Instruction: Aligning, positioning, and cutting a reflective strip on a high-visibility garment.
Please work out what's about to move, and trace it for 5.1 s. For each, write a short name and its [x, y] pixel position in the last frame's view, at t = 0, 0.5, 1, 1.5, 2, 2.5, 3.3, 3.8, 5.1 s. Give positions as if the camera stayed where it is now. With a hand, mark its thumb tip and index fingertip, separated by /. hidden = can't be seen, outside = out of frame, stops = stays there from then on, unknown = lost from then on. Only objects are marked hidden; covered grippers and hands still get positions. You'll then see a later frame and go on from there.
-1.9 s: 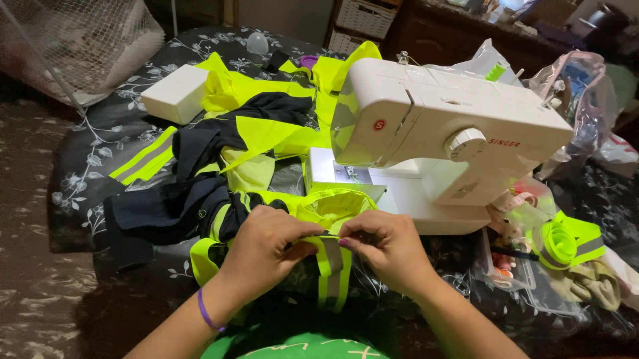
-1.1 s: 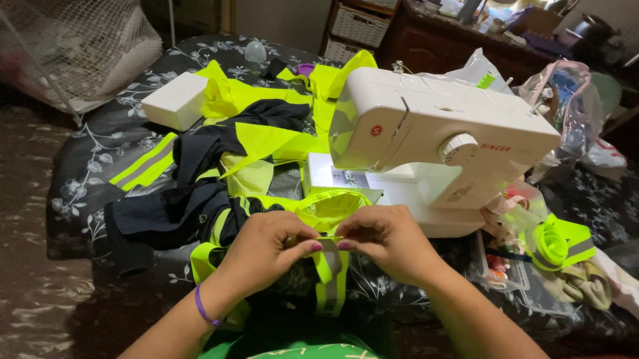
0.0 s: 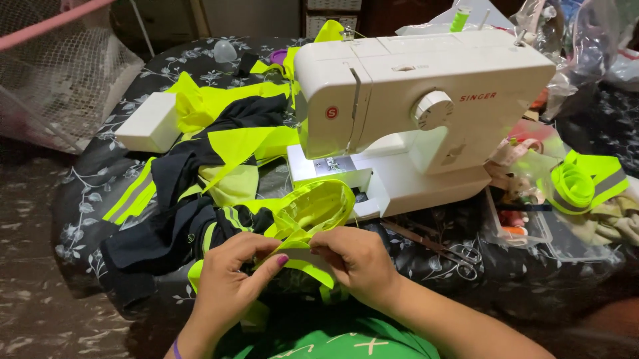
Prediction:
long neon yellow reflective strip: [312, 267] [316, 267] [321, 263] [321, 264] [321, 264] [324, 268] stops
left hand: [284, 256]/[283, 249] [287, 252]/[284, 250] [292, 250]/[286, 252] [292, 245]/[284, 245] [295, 248]/[291, 244] [297, 251]/[292, 242] [295, 252]/[299, 240] [300, 255]/[305, 247] [295, 251]/[289, 253]
right hand: [310, 257]/[311, 248] [305, 253]/[308, 247] [312, 241]/[315, 236] [312, 241]/[314, 236] [314, 242]/[316, 241] [314, 243]/[314, 232] [316, 242]/[315, 237] [306, 253]/[299, 232] [326, 248]/[316, 239]

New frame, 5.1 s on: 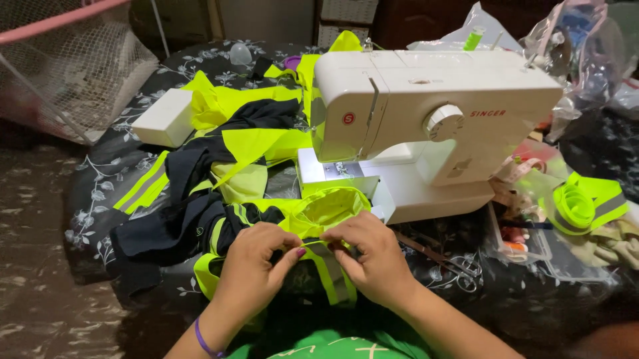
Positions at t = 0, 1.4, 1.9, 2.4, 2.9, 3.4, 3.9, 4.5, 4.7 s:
left hand: [303, 250]/[298, 250] [321, 244]/[318, 220] [320, 241]/[319, 218] [327, 252]/[326, 240] [320, 245]/[323, 240] [324, 250]/[316, 223] [319, 254]/[309, 255] [316, 249]/[311, 247] [321, 250]/[312, 247]
right hand: [334, 248]/[324, 239] [342, 246]/[340, 239] [342, 251]/[340, 241] [342, 250]/[342, 239] [343, 249]/[343, 238] [343, 248]/[342, 238] [341, 250]/[340, 241] [345, 249]/[349, 241] [347, 249]/[351, 240]

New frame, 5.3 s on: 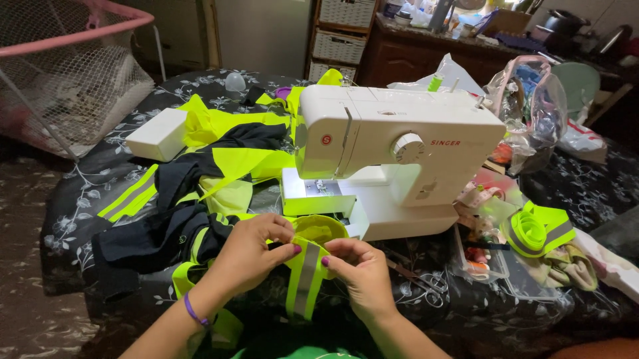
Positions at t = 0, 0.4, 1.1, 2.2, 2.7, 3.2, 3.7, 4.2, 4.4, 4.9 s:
long neon yellow reflective strip: [305, 281] [266, 256] [284, 227] [283, 223] [285, 221] [285, 220] [309, 213] [307, 215] [308, 212] [311, 207]
navy and neon yellow high-visibility garment: [202, 217] [200, 206] [219, 181] [217, 175] [216, 173] [218, 171] stops
left hand: [300, 246]/[294, 251] [292, 211]/[289, 218] [313, 194]/[309, 181] [314, 197]/[302, 181] [315, 188]/[311, 175] [318, 187]/[314, 175] [335, 218]/[321, 184] [312, 224]/[320, 185] [319, 214]/[321, 178] [320, 210]/[322, 183]
right hand: [321, 259]/[325, 248] [300, 237]/[309, 230] [315, 210]/[328, 212] [312, 217]/[310, 207] [314, 216]/[314, 199] [312, 212]/[316, 191] [314, 210]/[318, 190] [312, 214]/[315, 193] [316, 212]/[320, 194] [322, 208]/[333, 201]

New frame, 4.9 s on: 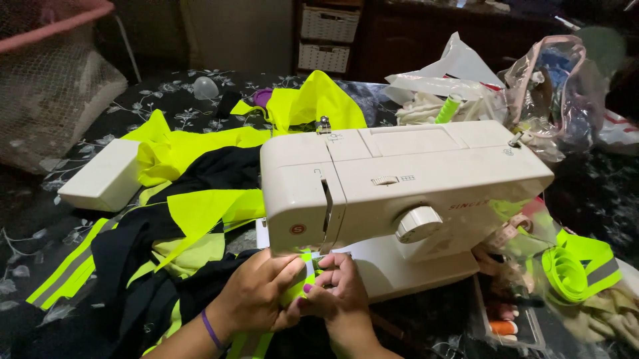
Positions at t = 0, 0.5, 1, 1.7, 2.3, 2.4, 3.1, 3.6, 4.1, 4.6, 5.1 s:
long neon yellow reflective strip: [292, 291] [284, 300] [273, 318] [272, 320] [270, 312] [270, 311] [266, 308] [263, 311] [266, 306] [265, 306] [266, 312]
left hand: [302, 304]/[304, 262] [293, 331]/[302, 263] [288, 272]/[291, 259] [292, 269]/[284, 260] [297, 263]/[288, 239] [298, 262]/[286, 240] [305, 252]/[290, 233] [293, 246]/[279, 237] [275, 233]/[276, 236] [272, 231]/[267, 236] [299, 253]/[295, 241]
right hand: [307, 287]/[322, 267] [304, 300]/[323, 284] [308, 303]/[325, 289] [309, 299]/[323, 288] [302, 293]/[321, 287] [304, 292]/[322, 286] [304, 282]/[325, 278] [308, 274]/[322, 268] [341, 223]/[337, 214] [337, 234]/[330, 244] [319, 285]/[321, 275]

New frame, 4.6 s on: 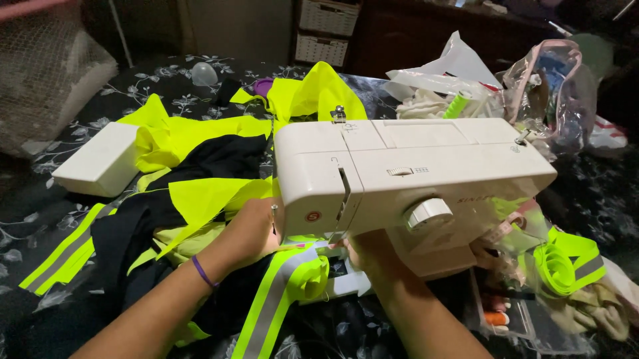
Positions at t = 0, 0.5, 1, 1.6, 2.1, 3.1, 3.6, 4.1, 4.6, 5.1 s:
long neon yellow reflective strip: [272, 301] [274, 307] [293, 281] [310, 267] stops
navy and neon yellow high-visibility garment: [165, 246] [169, 250] [182, 254] [190, 258] [198, 253] [196, 254] [192, 255] [198, 251] [200, 251] [192, 252]
left hand: [279, 225]/[274, 231] [307, 248]/[303, 237] [312, 322]/[307, 301] [317, 301]/[323, 280] [318, 302]/[323, 281] [324, 286]/[327, 274] [317, 295]/[325, 274] [323, 297]/[330, 274] [318, 301]/[325, 278] [313, 301]/[324, 277]
right hand: [343, 230]/[335, 240] [327, 280]/[328, 270] [318, 285]/[310, 287] [326, 281]/[318, 278] [325, 275]/[316, 278] [316, 289]/[320, 279] [318, 292]/[324, 277] [322, 278]/[321, 283] stops

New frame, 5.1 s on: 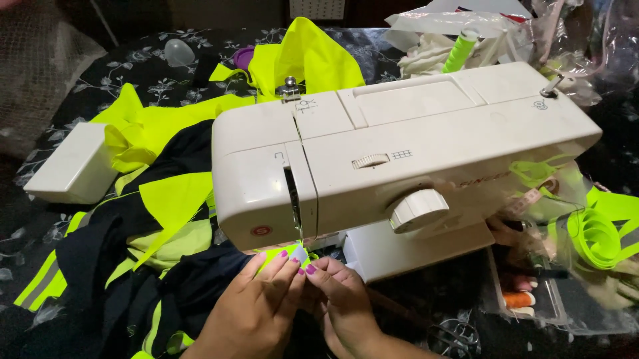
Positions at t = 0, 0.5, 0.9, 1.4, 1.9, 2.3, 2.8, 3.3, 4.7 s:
navy and neon yellow high-visibility garment: [150, 260] [151, 260] [150, 261] [148, 265] [148, 264] [146, 265] [144, 268] [143, 270] [135, 271]
left hand: [291, 300]/[303, 272] [295, 291]/[302, 268] [295, 284]/[304, 265] [292, 285]/[302, 264] [294, 283]/[301, 264] [284, 283]/[299, 261] [280, 282]/[297, 258] [298, 293]/[296, 257] [284, 299]/[291, 259]
right hand: [310, 271]/[312, 276] [310, 272]/[310, 277] [310, 273]/[310, 279] [310, 275]/[309, 277] [308, 271]/[309, 279] [306, 272]/[305, 280] [304, 270]/[302, 275] [306, 266]/[304, 273] [342, 216]/[337, 211]

